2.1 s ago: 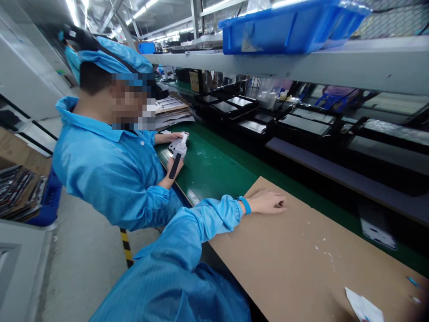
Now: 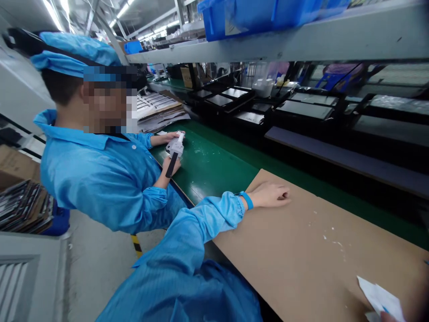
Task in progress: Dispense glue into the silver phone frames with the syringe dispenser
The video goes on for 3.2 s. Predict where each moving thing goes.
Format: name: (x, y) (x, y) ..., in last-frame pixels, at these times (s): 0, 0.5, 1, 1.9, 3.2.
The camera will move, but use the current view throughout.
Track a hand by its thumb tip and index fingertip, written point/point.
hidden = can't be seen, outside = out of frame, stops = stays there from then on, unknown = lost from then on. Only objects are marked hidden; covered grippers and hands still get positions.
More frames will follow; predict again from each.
left hand: (290, 201)/(284, 199) (289, 200)/(284, 198) (287, 200)/(284, 199) (286, 200)/(282, 199) (258, 167)/(261, 168)

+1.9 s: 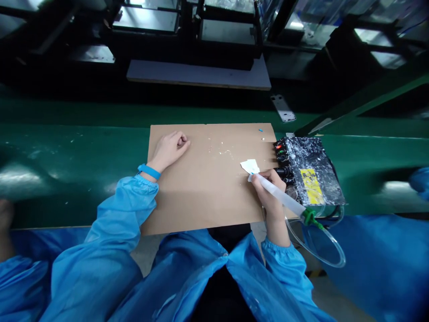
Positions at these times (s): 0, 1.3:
left hand: (187, 143)/(184, 144) (146, 125)/(151, 124)

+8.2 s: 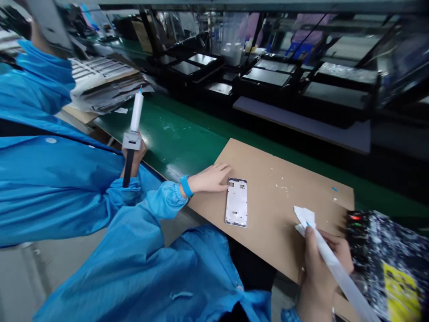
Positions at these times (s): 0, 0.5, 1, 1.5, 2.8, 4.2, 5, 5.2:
translucent glue syringe dispenser with blue tip: (342, 277) (307, 236) (280, 219) (279, 219) (282, 220) stops
silver phone frame: (237, 202) (245, 213) stops
left hand: (231, 190)/(236, 173) (248, 203)/(241, 190) stops
right hand: (307, 225)/(316, 231) (265, 203)/(272, 205) (249, 196)/(254, 200) (248, 195)/(253, 199) (251, 195)/(256, 200) stops

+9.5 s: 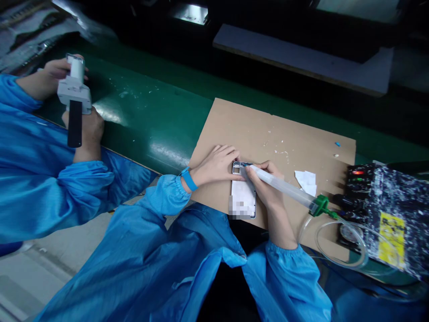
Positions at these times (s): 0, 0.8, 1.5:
translucent glue syringe dispenser with blue tip: (282, 187) (293, 189) (340, 226)
silver phone frame: (243, 190) (242, 190) (245, 70)
left hand: (246, 178)/(236, 164) (246, 179)/(236, 164) (250, 136)/(248, 128)
right hand: (247, 167)/(254, 171) (254, 166)/(260, 172) (314, 180)/(311, 185)

